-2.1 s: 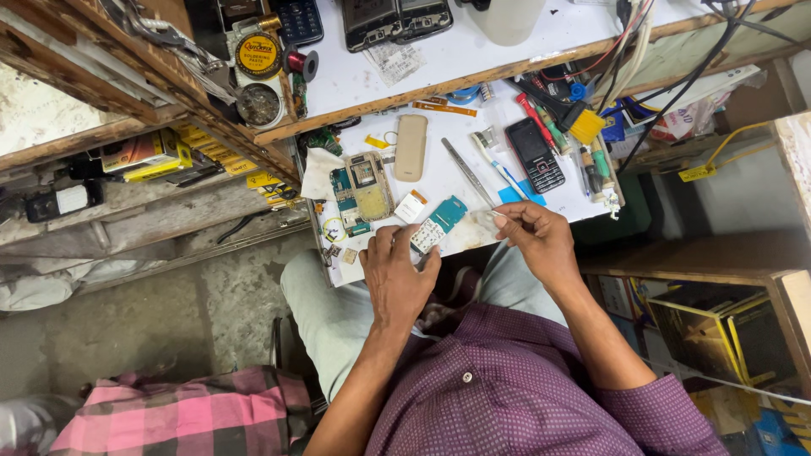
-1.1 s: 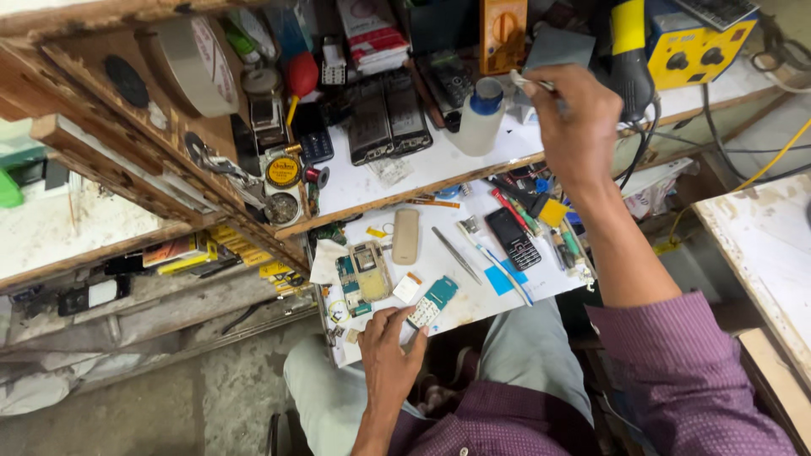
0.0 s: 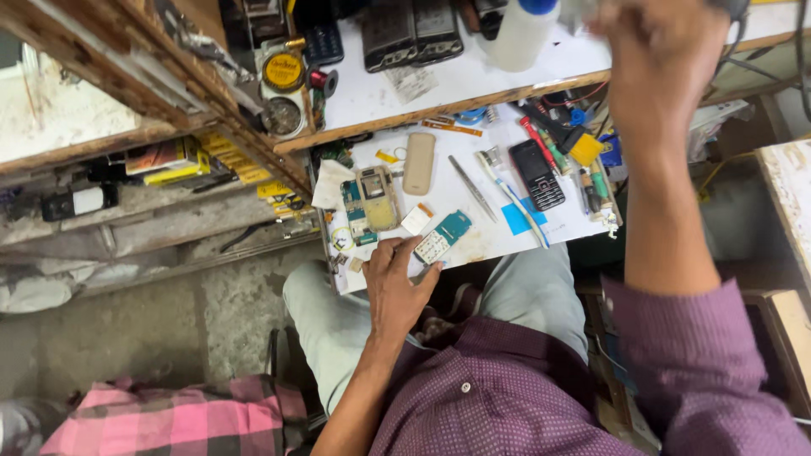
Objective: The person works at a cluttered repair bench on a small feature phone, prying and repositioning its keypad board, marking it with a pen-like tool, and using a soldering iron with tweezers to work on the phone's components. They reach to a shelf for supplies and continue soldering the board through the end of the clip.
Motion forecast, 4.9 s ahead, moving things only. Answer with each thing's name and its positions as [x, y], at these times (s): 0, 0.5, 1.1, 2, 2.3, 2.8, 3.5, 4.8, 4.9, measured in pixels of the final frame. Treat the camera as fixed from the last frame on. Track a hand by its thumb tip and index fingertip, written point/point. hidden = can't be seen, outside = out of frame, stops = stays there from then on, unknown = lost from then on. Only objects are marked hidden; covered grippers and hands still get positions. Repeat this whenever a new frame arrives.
small white cotton wad: [579, 15] [454, 228] [453, 236] hidden hidden hidden [471, 232] [444, 228] [450, 220]
right hand: [602, 12]/[597, 23] [478, 236]/[457, 222] [473, 244]/[455, 234] [464, 230]/[458, 228] [471, 235]/[452, 225] [469, 236]/[449, 229] [481, 239]/[470, 226] [466, 247]/[449, 228] [467, 245]/[449, 229]

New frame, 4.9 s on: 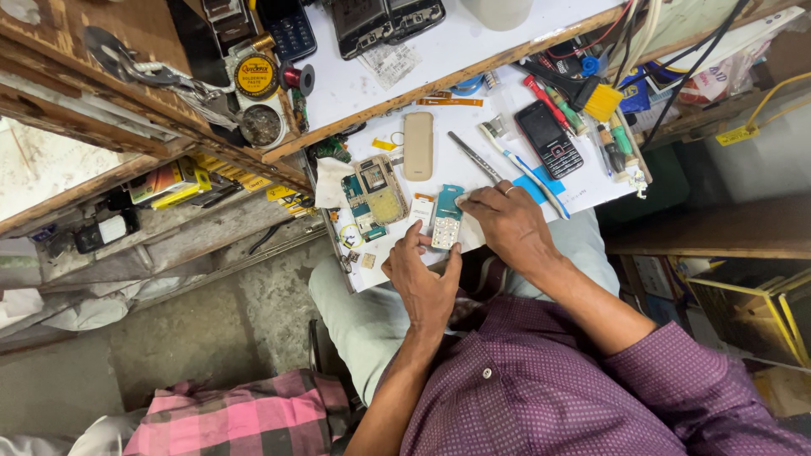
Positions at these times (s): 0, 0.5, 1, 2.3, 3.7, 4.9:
small white cotton wad: [460, 200] [468, 195] [473, 194] hidden [480, 208] [475, 216]
left hand: [458, 250]/[419, 224] [458, 252]/[415, 223] [459, 250]/[417, 222] [458, 250]/[415, 222] [407, 240]/[400, 235] [445, 236]/[432, 234]
right hand: [481, 225]/[460, 210] [481, 211]/[470, 197] [481, 201]/[477, 188] [467, 214]/[451, 211] [483, 212]/[481, 203] [478, 219]/[479, 211]

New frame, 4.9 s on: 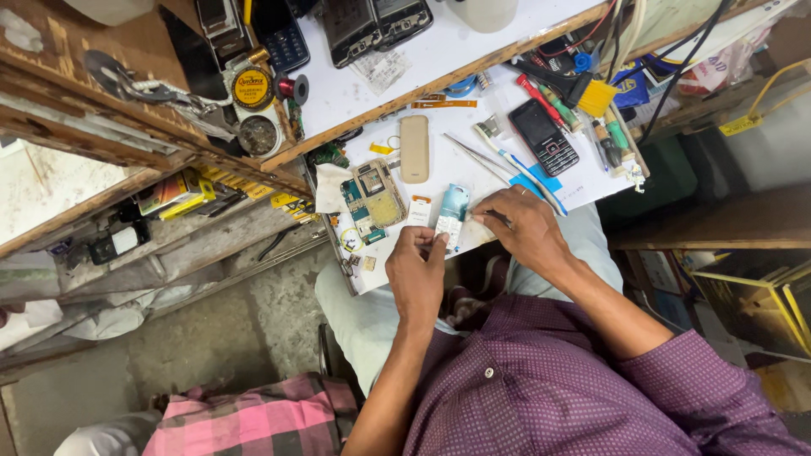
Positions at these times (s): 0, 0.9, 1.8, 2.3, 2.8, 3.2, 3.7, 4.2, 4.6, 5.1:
small white cotton wad: [474, 217] [472, 210] [456, 209] hidden hidden hidden [467, 206] hidden hidden hidden
left hand: [445, 237]/[432, 236] [444, 236]/[441, 229] [469, 255]/[420, 188] [465, 252]/[415, 183] stops
right hand: [477, 219]/[477, 211] [481, 213]/[481, 206] [467, 215]/[460, 206] [472, 217]/[450, 207] [479, 205]/[456, 203] [468, 221]/[447, 213] [476, 209]/[467, 204] [472, 223]/[451, 214] [469, 229]/[446, 219] [474, 223]/[452, 215]

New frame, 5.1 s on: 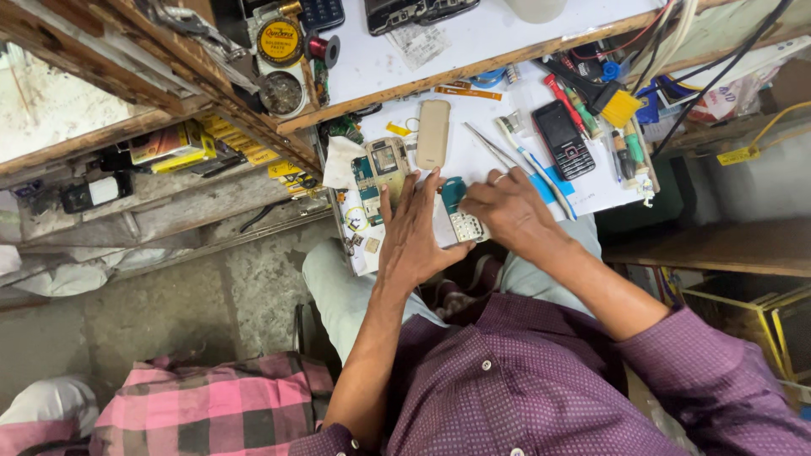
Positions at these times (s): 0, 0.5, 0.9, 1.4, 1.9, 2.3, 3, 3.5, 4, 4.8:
small white cotton wad: hidden hidden hidden [517, 173] [490, 197] hidden hidden hidden [516, 167] [486, 208]
right hand: [481, 218]/[461, 208] [480, 214]/[460, 205] [477, 215]/[455, 209] [521, 179]/[517, 170] [494, 200]/[490, 191] [485, 205]/[463, 199] [489, 206]/[465, 201] [493, 202]/[468, 199] [523, 178]/[518, 161] [490, 210]/[487, 202]

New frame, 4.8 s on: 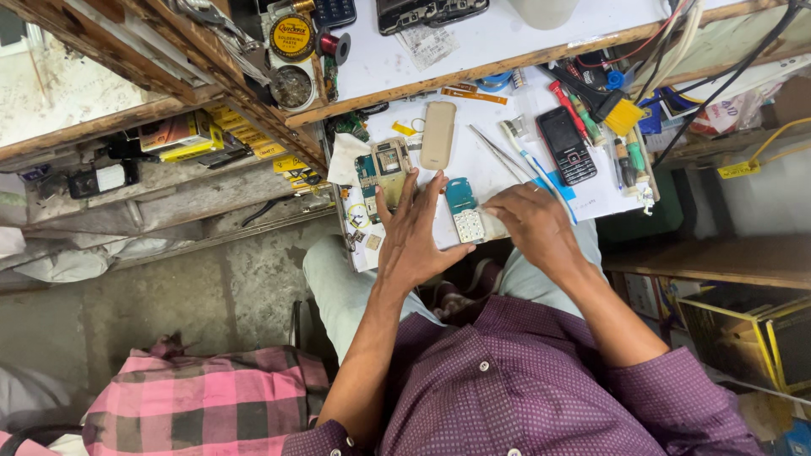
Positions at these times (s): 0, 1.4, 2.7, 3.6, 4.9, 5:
teal circuit board with white keypad: [464, 210] [465, 211] [458, 200] [459, 194] stops
small white cotton wad: [488, 210] hidden [519, 165] [527, 161] stops
left hand: [471, 250]/[437, 173] [475, 250]/[428, 169] [464, 241]/[430, 166] [462, 224]/[440, 159] [452, 180]/[451, 165] [452, 179]/[451, 165]
right hand: [492, 213]/[490, 205] [483, 212]/[464, 207] [529, 169]/[525, 157] [472, 222]/[477, 192] [475, 217]/[480, 208] [476, 216]/[481, 209]

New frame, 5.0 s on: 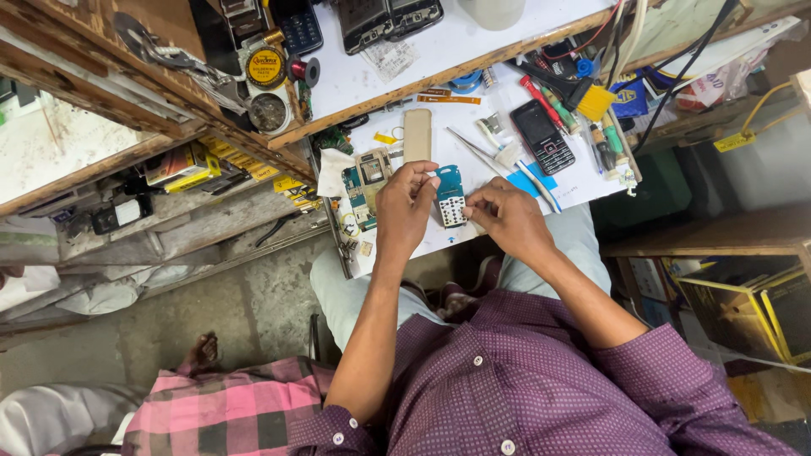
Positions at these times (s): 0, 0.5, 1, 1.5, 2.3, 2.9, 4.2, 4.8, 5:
left hand: [436, 181]/[434, 167] [444, 204]/[444, 183] [456, 232]/[430, 185] [464, 240]/[438, 202] [458, 239]/[433, 206] [445, 240]/[435, 217] [434, 248]/[433, 250] [435, 242]/[434, 242] [436, 241]/[435, 241]
right hand: [464, 215]/[469, 207] [472, 206]/[468, 206] [466, 211]/[462, 213] [476, 216]/[473, 217] [474, 226]/[470, 212] [477, 229]/[474, 216] [485, 232]/[484, 230] [490, 95]/[485, 66] [485, 91]/[478, 73]

